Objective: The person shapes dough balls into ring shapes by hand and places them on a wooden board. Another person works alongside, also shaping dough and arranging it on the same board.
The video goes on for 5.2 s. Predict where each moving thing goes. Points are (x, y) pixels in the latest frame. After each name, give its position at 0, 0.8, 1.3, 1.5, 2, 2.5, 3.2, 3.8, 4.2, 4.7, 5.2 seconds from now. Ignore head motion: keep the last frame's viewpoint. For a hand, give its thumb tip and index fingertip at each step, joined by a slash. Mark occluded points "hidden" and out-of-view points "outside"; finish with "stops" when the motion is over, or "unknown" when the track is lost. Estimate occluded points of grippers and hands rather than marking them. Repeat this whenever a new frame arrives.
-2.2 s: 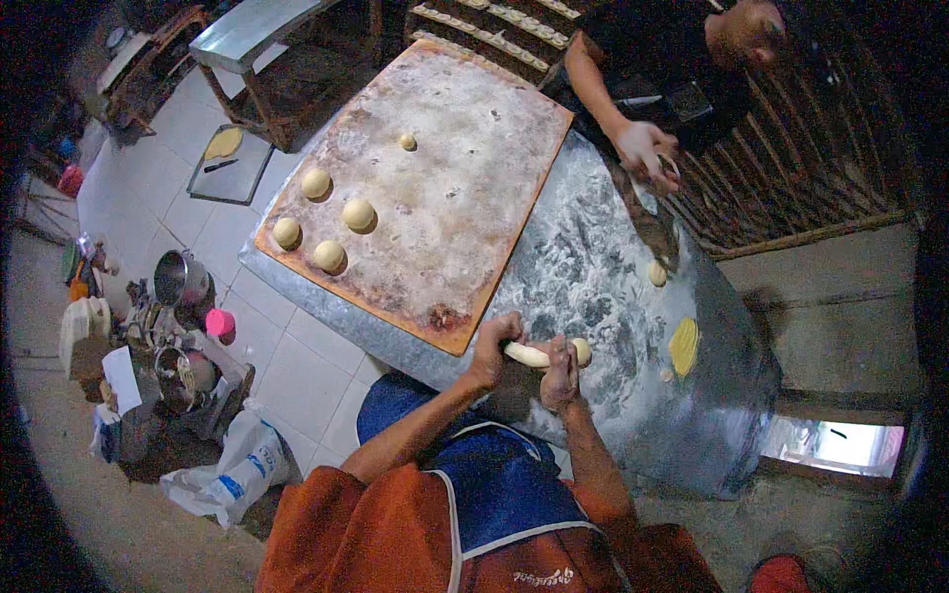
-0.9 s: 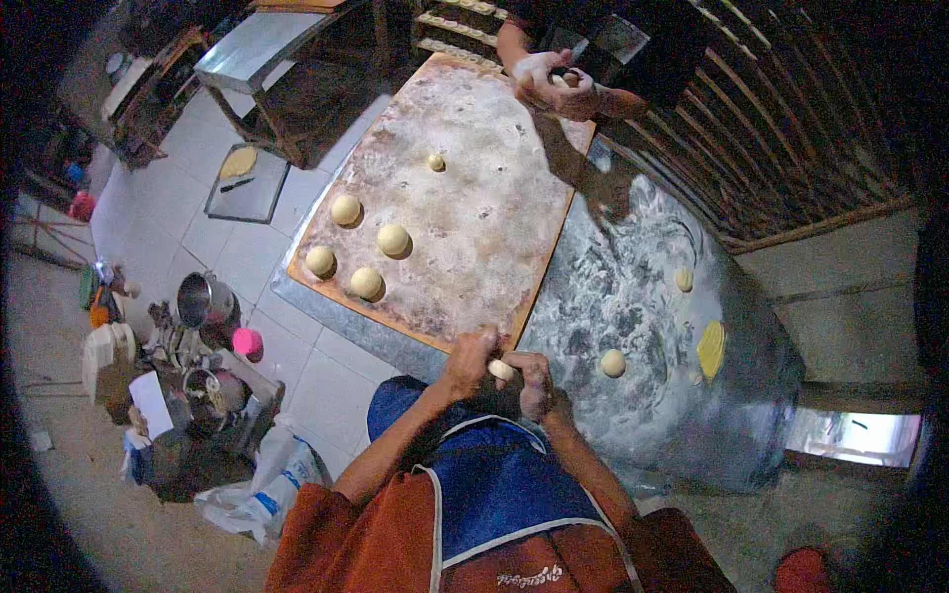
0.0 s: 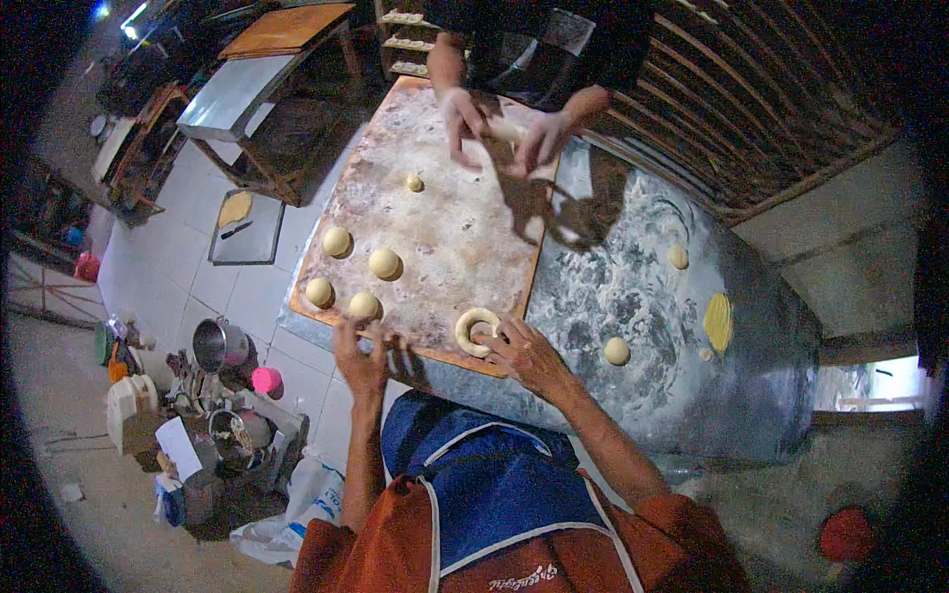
pale dough piece: (363, 307) (385, 346) (601, 286) (590, 282) (601, 307) stops
pale dough piece: (384, 262) (394, 292) (640, 303) (635, 305) (651, 328) (646, 334) (637, 343) (642, 368) (636, 364) (629, 358) (592, 360)
left hand: (378, 325)/(369, 317) (397, 347)/(388, 336) (595, 285)/(589, 267) (591, 290)/(591, 269) (599, 307)/(604, 281) (609, 275)/(603, 247) (636, 347)/(630, 337) (636, 372)/(633, 344) (645, 342)/(634, 339) (615, 330)/(618, 344) (588, 335)/(586, 344)
right hand: (498, 359)/(486, 338) (399, 313)/(404, 286) (632, 308)/(647, 293) (627, 319)/(637, 295) (640, 331)/(659, 299) (644, 300)/(661, 278) (637, 357)/(652, 339) (648, 358)/(640, 343) (655, 341)/(633, 343) (649, 341)/(621, 344) (604, 351)/(586, 346)

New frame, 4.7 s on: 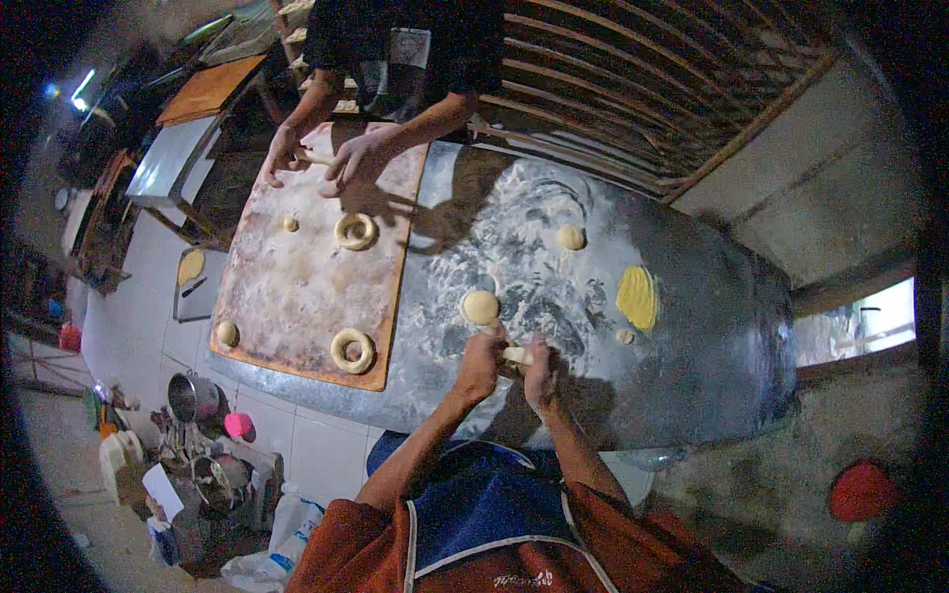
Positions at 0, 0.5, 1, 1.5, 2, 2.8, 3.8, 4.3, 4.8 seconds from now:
pale dough piece: (516, 356) (473, 363) (427, 364) (386, 373) (327, 313) (319, 303) stops
small dough piece: (289, 224) (289, 224) (289, 224) (289, 224) (289, 224) (289, 224) (549, 382) (561, 389) (569, 388)
left hand: (490, 329)/(502, 342) (456, 338)/(460, 348) (413, 343)/(413, 350) (369, 347)/(382, 354) (300, 309)/(310, 316) (319, 346)/(314, 340) (556, 381)/(555, 376) (575, 391)/(574, 372) (560, 371)/(555, 370)
right hand: (535, 334)/(512, 342) (485, 352)/(477, 349) (421, 357)/(426, 364) (377, 358)/(395, 377) (319, 329)/(330, 313) (538, 430)/(541, 414) (559, 390)/(565, 384) (585, 401)/(583, 363) (601, 372)/(579, 388)

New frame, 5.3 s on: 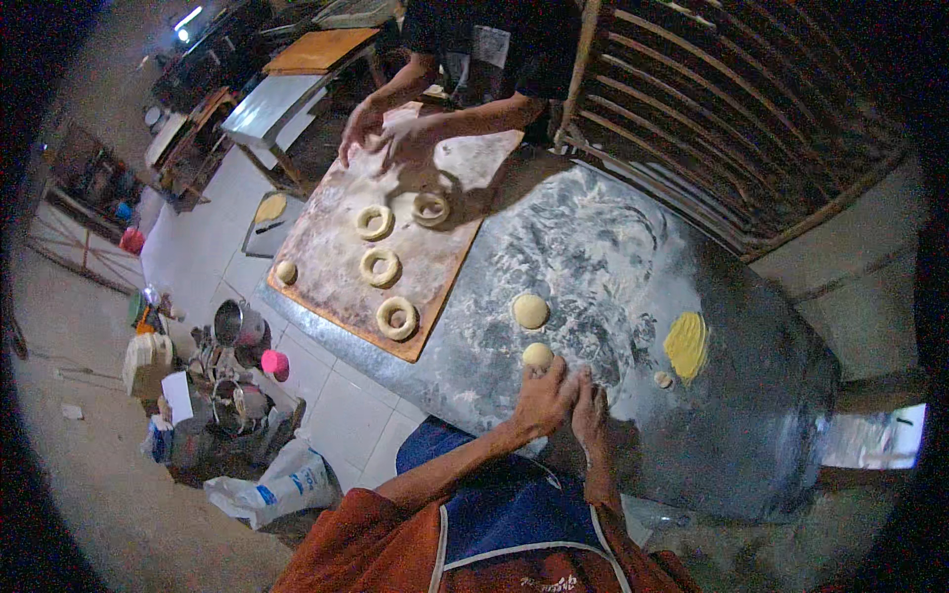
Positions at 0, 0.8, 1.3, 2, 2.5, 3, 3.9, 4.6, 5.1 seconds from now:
small dough piece: (540, 351) (438, 262) stops
pale dough piece: (537, 356) (537, 356) (537, 356) (541, 363) (554, 357) (588, 386) hidden (560, 392) (518, 364)
left hand: (559, 367)/(560, 375) (412, 254)/(413, 260) (434, 263)/(434, 252) (481, 349)/(493, 322) (541, 361)/(543, 357) (580, 378)/(581, 370) (568, 335)/(570, 351) (552, 369)/(552, 373) (514, 348)/(507, 345)
right hand: (592, 380)/(571, 403) (446, 279)/(458, 265) (452, 340)/(453, 333) (545, 368)/(558, 368) (549, 372)/(578, 356) (593, 398)/(597, 367) (586, 355)/(566, 373) (568, 388)/(563, 381) (541, 355)/(524, 365)

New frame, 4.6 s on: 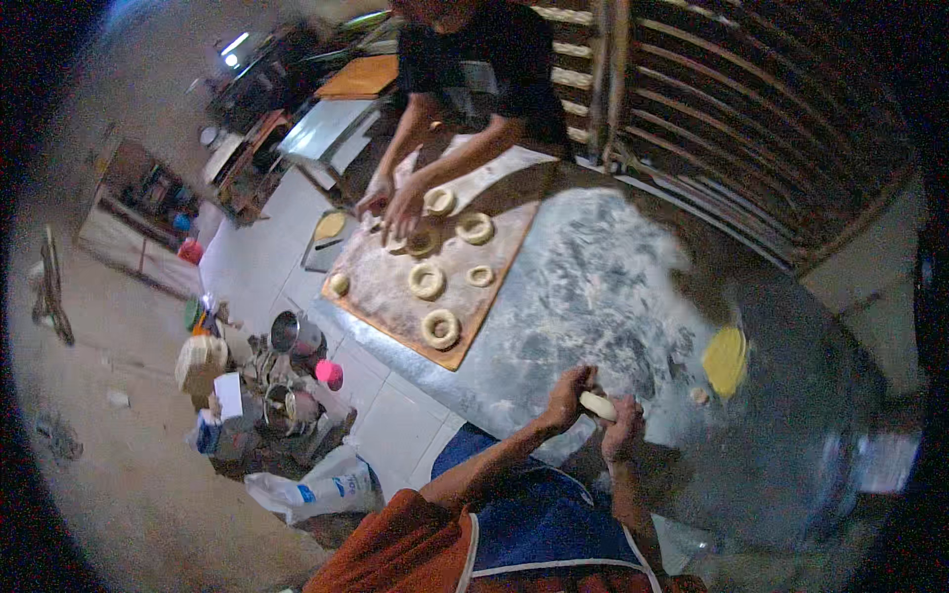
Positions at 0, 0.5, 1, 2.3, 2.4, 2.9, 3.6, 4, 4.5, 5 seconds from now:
pale dough piece: (598, 405) (553, 374) (458, 345) (395, 336) (388, 325) (388, 300) (389, 274) (388, 273) (379, 271) (379, 271)
left hand: (591, 381)/(591, 385) (552, 358)/(547, 356) (459, 333)/(460, 330) (401, 313)/(405, 327) (393, 302)/(402, 319) (387, 285)/(397, 298) (371, 261)/(370, 260) (390, 269)/(385, 264) (374, 271)/(375, 268) (480, 370)/(495, 335)
right hand: (607, 401)/(603, 394) (580, 366)/(565, 377) (465, 348)/(477, 359) (404, 342)/(401, 330) (397, 329)/(404, 333) (377, 298)/(395, 304) (403, 283)/(417, 257) (426, 331)/(435, 313) (468, 354)/(470, 337) (491, 312)/(470, 306)

